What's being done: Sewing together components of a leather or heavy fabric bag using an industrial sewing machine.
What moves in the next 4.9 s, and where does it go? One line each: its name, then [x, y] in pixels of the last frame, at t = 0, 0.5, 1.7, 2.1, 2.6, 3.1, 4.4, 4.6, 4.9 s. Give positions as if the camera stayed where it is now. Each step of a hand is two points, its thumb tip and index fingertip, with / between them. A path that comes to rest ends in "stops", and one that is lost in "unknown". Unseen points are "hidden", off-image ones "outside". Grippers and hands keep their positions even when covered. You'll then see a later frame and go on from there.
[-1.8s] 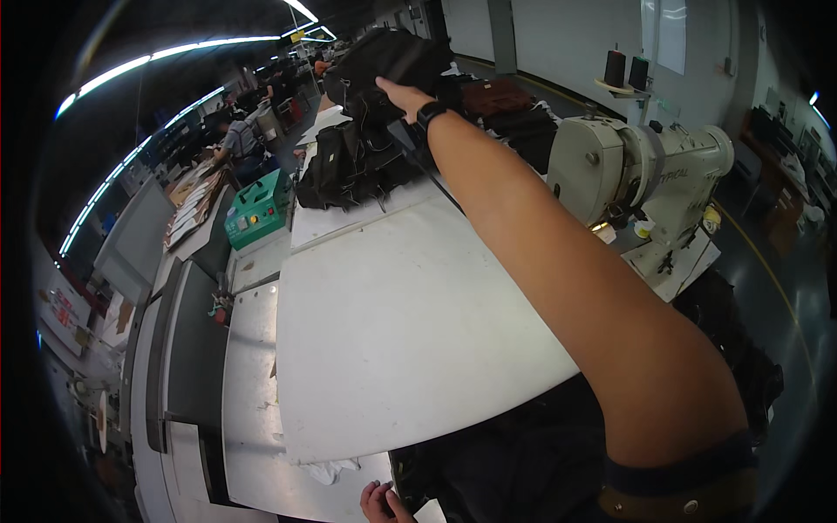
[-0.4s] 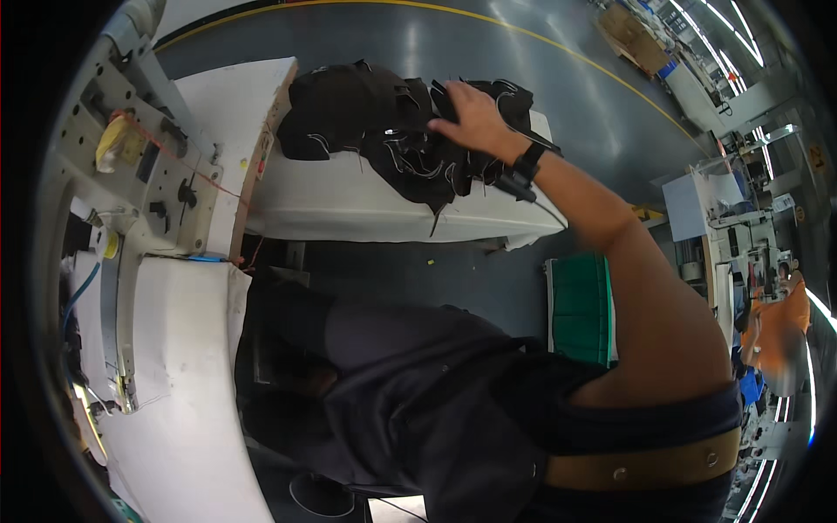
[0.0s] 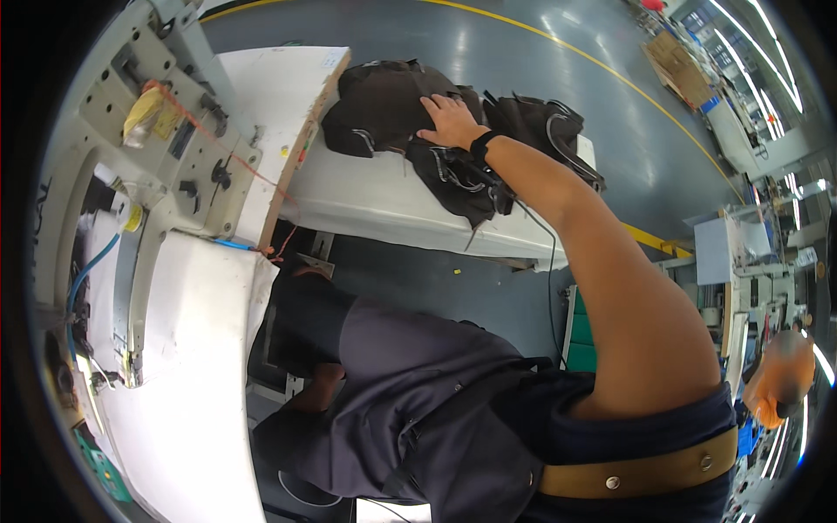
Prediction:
dark olive zippered bag with plaid lining: [382, 107] [384, 108] [275, 454] [206, 459] [229, 463] [243, 468] [236, 488] [239, 505] outside
left hand: outside outside [286, 472]/[243, 466] [241, 482]/[234, 479] [229, 518]/[228, 504] [276, 510]/[261, 493] outside/[233, 519] outside outside
right hand: [422, 133]/[425, 97] [366, 160]/[377, 130] [255, 308]/[277, 305] [459, 106]/[464, 105] [493, 150]/[496, 141] [317, 340]/[298, 328] [264, 443]/[248, 422] [310, 486]/[323, 458] outside

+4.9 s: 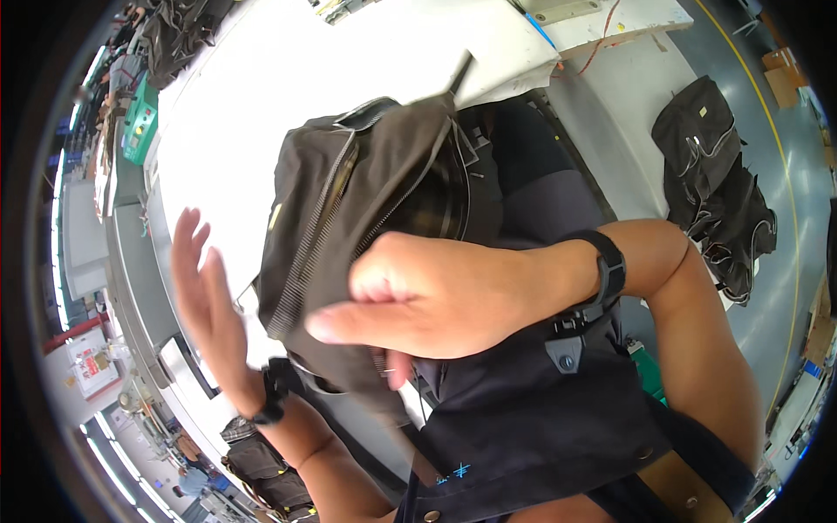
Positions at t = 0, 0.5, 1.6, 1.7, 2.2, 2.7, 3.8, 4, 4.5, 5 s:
dark olive zippered bag with plaid lining: [373, 222] [261, 271] [401, 281] [398, 274] [399, 263] [400, 260] [395, 270] [397, 269] [406, 277] [273, 248]
left hand: [203, 261]/[193, 223] [245, 355]/[157, 274] [284, 270]/[309, 248] [288, 263]/[301, 248] [306, 256]/[319, 236] [320, 247]/[327, 221] [347, 256]/[331, 212] [316, 259]/[302, 239] [304, 250]/[322, 264] [104, 323]/[106, 299]
right hand: [320, 326]/[407, 348] [204, 238]/[241, 284] [353, 261]/[341, 274] [352, 254]/[340, 267] [351, 248]/[345, 262] [350, 233]/[345, 246] [347, 211]/[343, 229] [343, 215]/[342, 233] [348, 228]/[354, 249] [137, 253]/[159, 288]

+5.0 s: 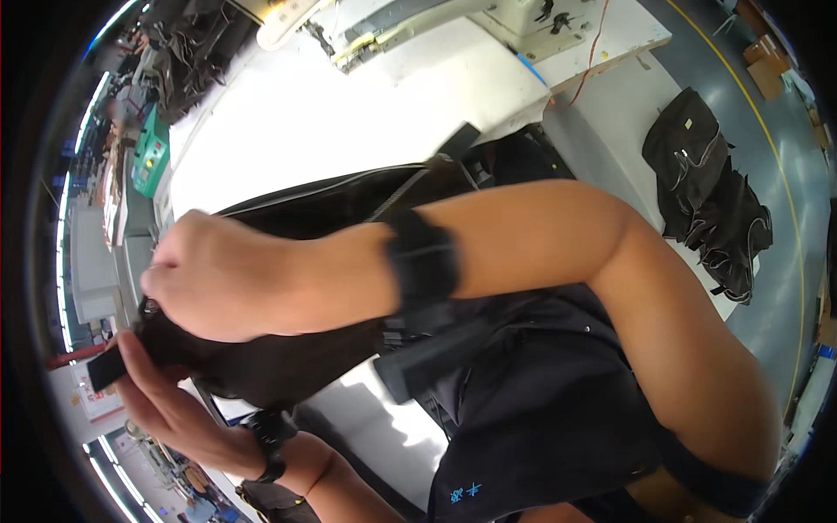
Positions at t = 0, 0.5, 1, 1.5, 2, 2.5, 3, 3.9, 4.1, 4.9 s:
dark olive zippered bag with plaid lining: [301, 281] [211, 221] [228, 189] [242, 180] [260, 150] [261, 146] [260, 135] [307, 127] [320, 113] [362, 84]
left hand: [130, 344]/[132, 322] [127, 245]/[155, 252] [183, 220]/[199, 207] [206, 196]/[205, 190] [203, 149]/[215, 152] [214, 143]/[219, 145] [193, 135]/[200, 133] [250, 97]/[260, 82] [267, 90]/[275, 74] [301, 59]/[322, 52]
right hand: [170, 280]/[193, 314] [145, 208]/[158, 215] [180, 170]/[189, 186] [201, 159]/[212, 177] [225, 115]/[232, 123] [231, 110]/[236, 109] [255, 136]/[264, 135] [297, 120]/[300, 122] [314, 100]/[317, 108] [368, 52]/[366, 65]

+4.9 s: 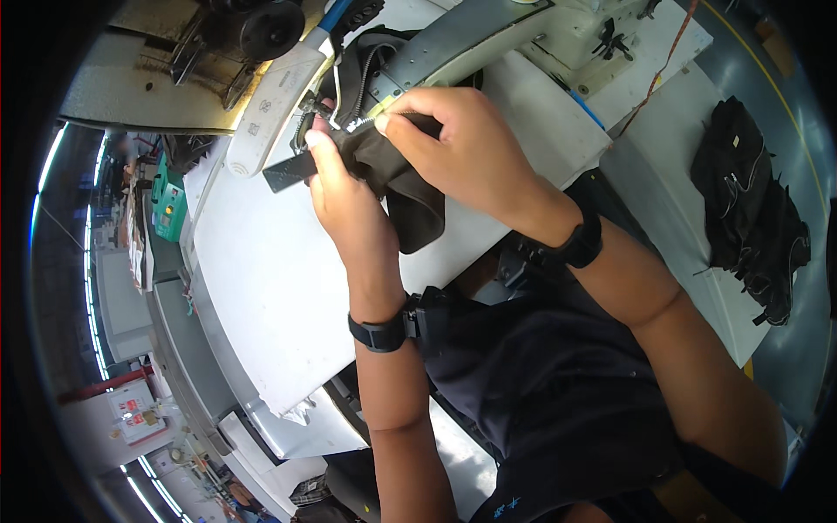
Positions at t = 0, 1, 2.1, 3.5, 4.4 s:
dark olive zippered bag with plaid lining: [390, 157] [396, 145] [407, 136] stops
left hand: [304, 133]/[331, 110] [323, 138]/[349, 118] [344, 143]/[349, 142] [347, 142]/[358, 153] [357, 143]/[356, 143]
right hand: [391, 121]/[391, 133] [385, 109]/[402, 105] [370, 118]/[368, 115] [367, 106]/[364, 107] [366, 106]/[368, 110]

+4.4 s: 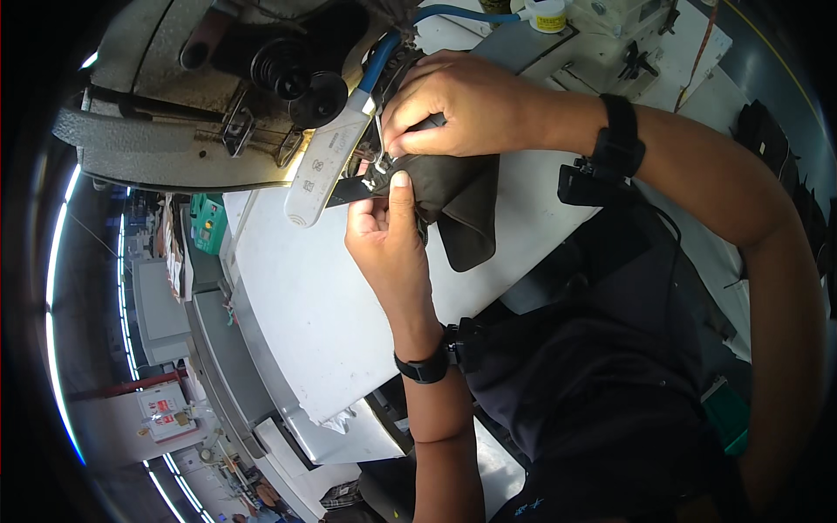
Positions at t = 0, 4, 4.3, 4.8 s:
left hand: [399, 177]/[397, 174] [371, 177]/[398, 202] [373, 179]/[398, 177] [377, 174]/[400, 196]

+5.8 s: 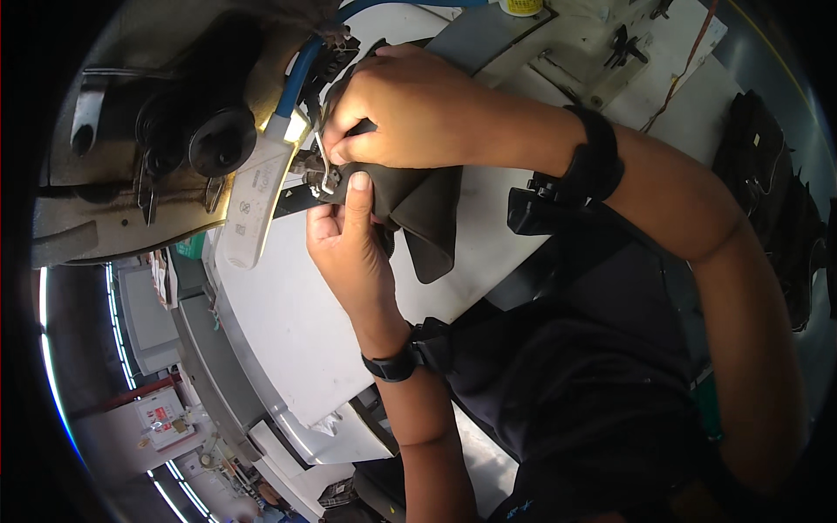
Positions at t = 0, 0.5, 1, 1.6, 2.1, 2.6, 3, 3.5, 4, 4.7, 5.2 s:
dark olive zippered bag with plaid lining: [405, 180] [401, 193] [403, 189] [391, 167] [386, 154] [378, 165] [372, 155] [378, 162] [381, 171] [374, 167] [368, 171]
left hand: [355, 177]/[354, 173] [345, 186]/[341, 169] [350, 179]/[349, 168] [341, 204]/[352, 194] [308, 168]/[338, 129] [425, 146]/[331, 172] [406, 183]/[323, 166] [372, 226]/[327, 175] [317, 162]/[332, 150] [325, 148]/[334, 137] [384, 199]/[335, 183]
right hand: [352, 152]/[347, 152] [346, 153]/[343, 155] [353, 146]/[342, 143] [395, 109]/[369, 80] [428, 101]/[407, 94] [417, 104]/[372, 108] [416, 112]/[372, 127] [423, 156]/[381, 162] [412, 153]/[380, 156] [436, 170]/[423, 167] [412, 177]/[382, 169]

